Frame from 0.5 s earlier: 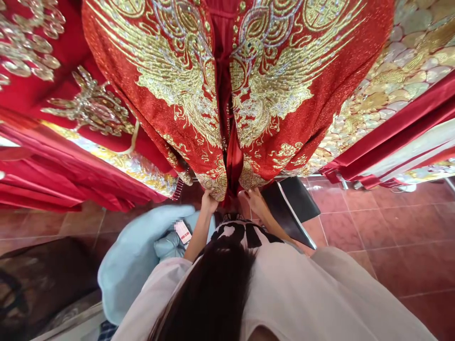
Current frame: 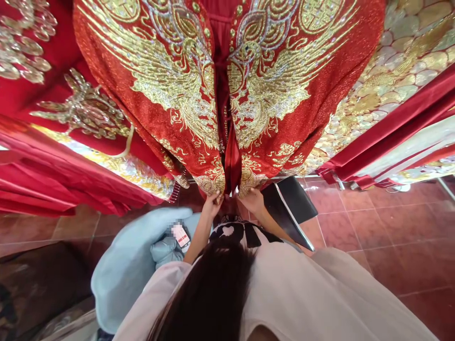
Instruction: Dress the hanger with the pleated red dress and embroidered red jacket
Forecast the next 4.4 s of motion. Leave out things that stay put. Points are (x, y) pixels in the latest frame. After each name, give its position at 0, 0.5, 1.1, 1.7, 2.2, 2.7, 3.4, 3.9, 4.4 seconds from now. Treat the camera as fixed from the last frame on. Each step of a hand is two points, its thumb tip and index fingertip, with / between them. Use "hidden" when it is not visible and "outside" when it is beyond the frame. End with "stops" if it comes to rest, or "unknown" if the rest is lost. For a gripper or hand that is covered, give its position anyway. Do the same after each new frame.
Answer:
left hand: (221, 189)/(215, 191) (230, 187)/(225, 187) (237, 189)/(230, 188) (235, 191)/(228, 192) (231, 188)/(226, 188) (231, 186)/(226, 188) (229, 183)/(225, 184) (232, 179)/(229, 179) (233, 179)/(227, 177)
right hand: (247, 189)/(245, 187) (241, 189)/(244, 185) (238, 192)/(242, 187) (236, 194)/(239, 187) (235, 192)/(235, 202) (231, 187)/(232, 193) (227, 182)/(230, 186) (228, 171)/(230, 173) (246, 4)/(229, 18)

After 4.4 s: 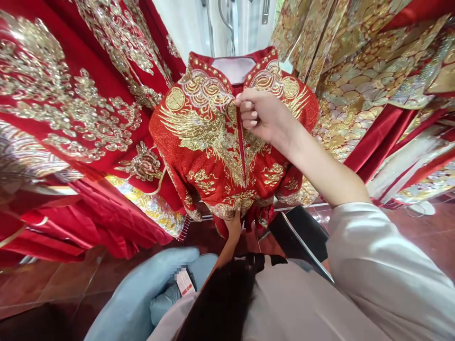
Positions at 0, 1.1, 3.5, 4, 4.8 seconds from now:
gold-embroidered red jacket: (229, 142) (234, 142) hidden (296, 245) (297, 243)
pleated red dress: (238, 185) (238, 185) hidden (229, 156) (235, 155)
right hand: (243, 102)/(234, 109) (235, 152)/(236, 162) unknown

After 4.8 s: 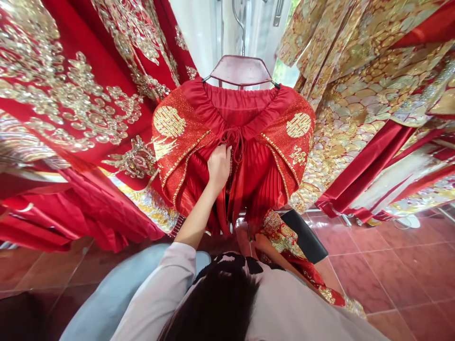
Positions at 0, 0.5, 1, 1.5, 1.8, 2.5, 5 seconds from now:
pleated red dress: (235, 156) (235, 159) (233, 161) (242, 162) (238, 164) (237, 162) (231, 191)
left hand: (227, 148)/(226, 147) (221, 158)/(218, 158) (219, 212)/(215, 212) (246, 162)/(243, 157) (226, 168)/(226, 167) (227, 170)/(234, 172) (182, 168)/(176, 166)
right hand: (251, 241)/(252, 244) (251, 175)/(248, 168) (243, 140)/(239, 133) (270, 165)/(277, 176) (293, 202)/(306, 203) (237, 172)/(238, 180) unknown

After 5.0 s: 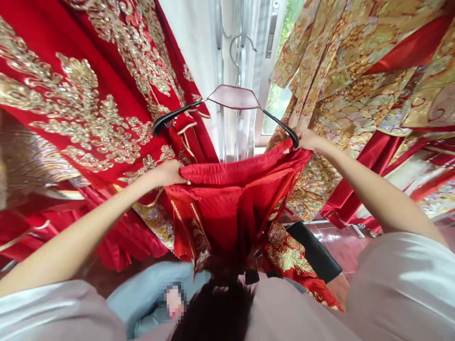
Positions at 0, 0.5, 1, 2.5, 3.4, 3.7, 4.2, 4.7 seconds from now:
pleated red dress: (235, 204) (238, 218) (239, 206) (240, 191) (248, 169) (237, 176) (231, 179) (234, 172)
maroon hanger with metal hook: (233, 97) (242, 99) (241, 100) (250, 97) (240, 98) (232, 95) (238, 100) (238, 99)
left hand: (188, 183)/(183, 181) (194, 193)/(191, 195) (181, 163)/(180, 162) (248, 109)/(247, 108) (277, 100)/(270, 103) (276, 104)/(278, 104) (198, 147)/(182, 139) (163, 58)/(150, 68)

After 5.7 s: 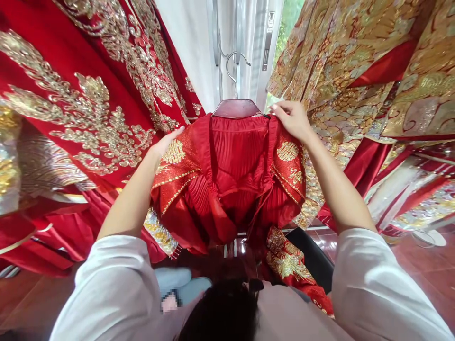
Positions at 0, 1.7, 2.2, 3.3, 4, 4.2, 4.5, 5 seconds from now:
pleated red dress: (231, 180) (234, 182) (231, 181) (231, 181) (233, 177) (233, 170) stops
left hand: (186, 129)/(195, 142) (257, 114)/(264, 116) (206, 128)/(203, 105) (192, 188)/(192, 193) (230, 213)/(232, 215) (230, 226)/(232, 230) (231, 230)/(232, 229) (235, 230)/(239, 233)
right hand: (268, 111)/(273, 121) (285, 121)/(281, 135) (279, 128)/(278, 138) (254, 184)/(259, 196) (233, 209)/(236, 210) (232, 223)/(233, 229) (235, 228)/(234, 233) (236, 226)/(237, 230)

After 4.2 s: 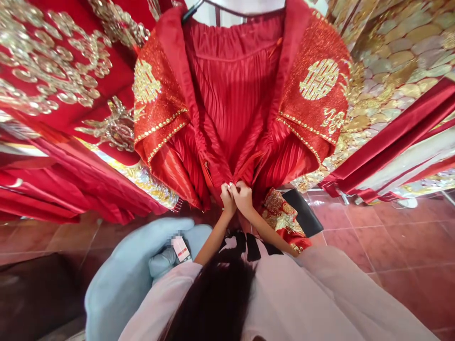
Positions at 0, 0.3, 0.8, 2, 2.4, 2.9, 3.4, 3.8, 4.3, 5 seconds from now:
left hand: (229, 186)/(231, 190) (230, 190)/(231, 189) (235, 191)/(238, 193) (231, 193)/(233, 196) (231, 175)/(231, 176) (232, 174)/(234, 177) (235, 169)/(234, 176) (235, 177)/(236, 183) (235, 180)/(236, 186) (219, 168)/(228, 170)
right hand: (231, 183)/(233, 189) (234, 189)/(234, 193) (236, 187)/(236, 191) (237, 169)/(235, 173) (234, 173)/(233, 181) (232, 151)/(230, 155) (236, 127)/(232, 139) (234, 144)/(230, 147) (239, 141)/(234, 138) (226, 183)/(226, 187)

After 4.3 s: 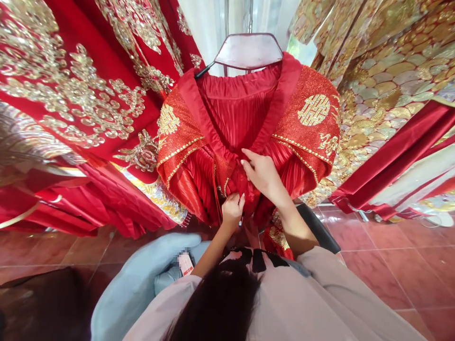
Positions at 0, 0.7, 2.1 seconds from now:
left hand: (242, 196)/(242, 202) (226, 186)/(234, 188) (236, 180)/(238, 179)
right hand: (244, 162)/(239, 159) (232, 200)/(232, 203) (236, 185)/(234, 190)

